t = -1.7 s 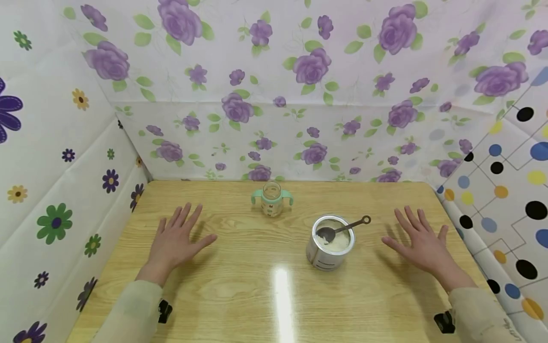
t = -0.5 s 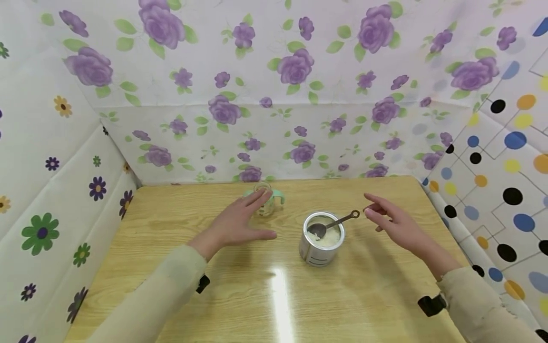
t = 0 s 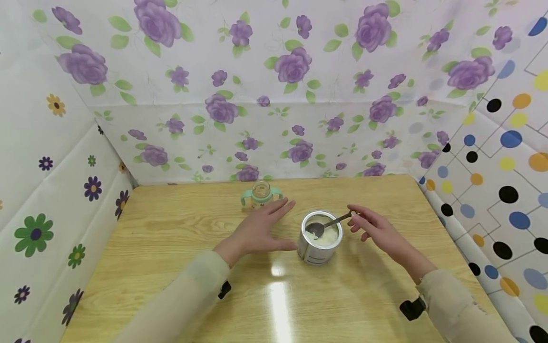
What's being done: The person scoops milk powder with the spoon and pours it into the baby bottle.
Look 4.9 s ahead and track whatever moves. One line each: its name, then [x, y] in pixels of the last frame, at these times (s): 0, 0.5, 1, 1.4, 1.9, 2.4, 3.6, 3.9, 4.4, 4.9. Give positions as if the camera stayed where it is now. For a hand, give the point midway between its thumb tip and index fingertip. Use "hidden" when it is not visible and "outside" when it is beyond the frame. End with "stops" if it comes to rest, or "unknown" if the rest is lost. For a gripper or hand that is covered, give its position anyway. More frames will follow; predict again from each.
left hand: [292, 221] [308, 227] [312, 227] stops
right hand: [345, 209] [341, 211] [339, 208] [332, 205] [336, 202] [334, 213] [338, 213] [343, 210] [345, 208] [348, 208]

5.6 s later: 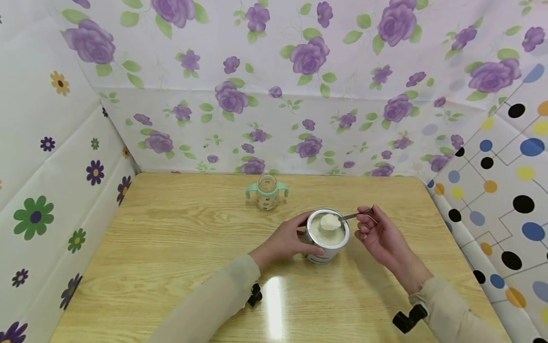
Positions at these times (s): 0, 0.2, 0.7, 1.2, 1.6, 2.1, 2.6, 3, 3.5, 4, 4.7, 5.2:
dark metal spoon: [348, 217] [347, 223] [347, 220] [347, 222] [347, 222] [347, 223] [347, 224] [347, 224] [346, 224] [349, 218] [317, 171] [290, 166]
left hand: [318, 229] [317, 228] [318, 228] [318, 228] [318, 228] [284, 206] [262, 181] [262, 185] [268, 187] stops
right hand: [361, 207] [360, 211] [361, 210] [359, 212] [359, 212] [359, 213] [359, 213] [358, 213] [357, 213] [362, 206] [331, 158] [300, 151]

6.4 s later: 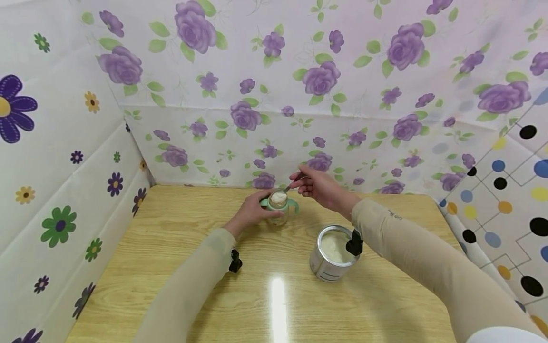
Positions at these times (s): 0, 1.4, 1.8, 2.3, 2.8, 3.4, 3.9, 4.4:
dark metal spoon: [289, 187] [289, 194] [288, 195] [287, 194] [292, 185] [333, 188] [354, 231] [351, 237]
right hand: [292, 172] [291, 183] [289, 184] [288, 183] [297, 171] [346, 176] [363, 214] [358, 222]

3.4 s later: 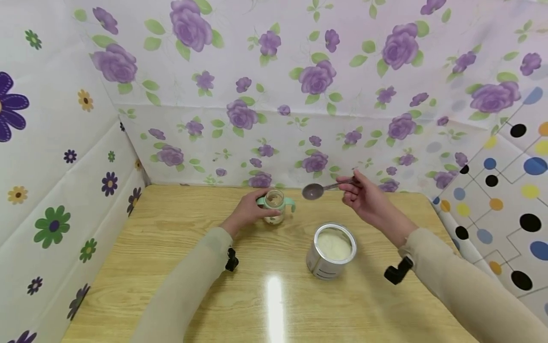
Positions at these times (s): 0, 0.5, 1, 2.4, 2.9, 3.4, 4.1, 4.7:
dark metal spoon: [330, 187] [350, 229] [347, 235] [349, 232] [342, 240] [346, 241] [350, 236] [351, 237]
left hand: [275, 200] [275, 200] [273, 192] [326, 242] stops
right hand: [342, 175] [359, 212] [354, 220] [352, 226] [342, 232] [349, 232] [362, 227] [363, 230]

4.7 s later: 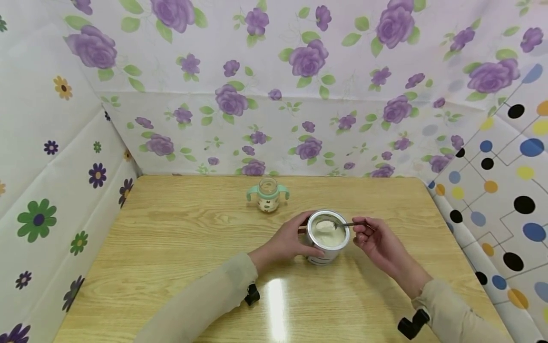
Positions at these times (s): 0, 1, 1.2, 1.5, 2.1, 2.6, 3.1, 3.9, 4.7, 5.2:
dark metal spoon: [344, 225] [344, 225] [344, 227] [343, 228] [342, 228] [342, 228] [341, 229] [347, 204] [294, 162] [285, 171]
left hand: [318, 231] [318, 231] [318, 231] [318, 231] [285, 208] [264, 184] [265, 186] stops
right hand: [356, 217] [355, 216] [354, 218] [353, 219] [353, 219] [352, 219] [352, 219] [360, 195] [306, 151] [293, 158]

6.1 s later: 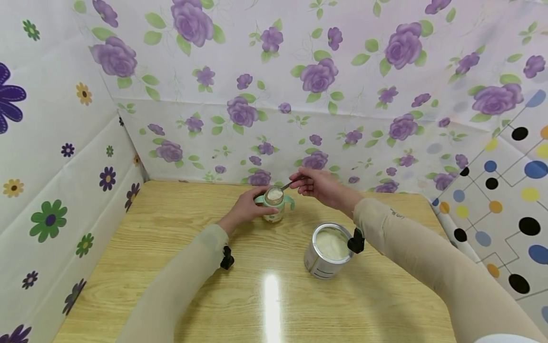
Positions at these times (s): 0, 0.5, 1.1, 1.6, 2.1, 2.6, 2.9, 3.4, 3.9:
dark metal spoon: [287, 186] [286, 190] [286, 192] [285, 191] [287, 186] [290, 186] [297, 181] [331, 188] [350, 226]
right hand: [292, 173] [288, 182] [288, 186] [288, 185] [291, 176] [300, 175] [307, 172] [344, 179] [360, 214]

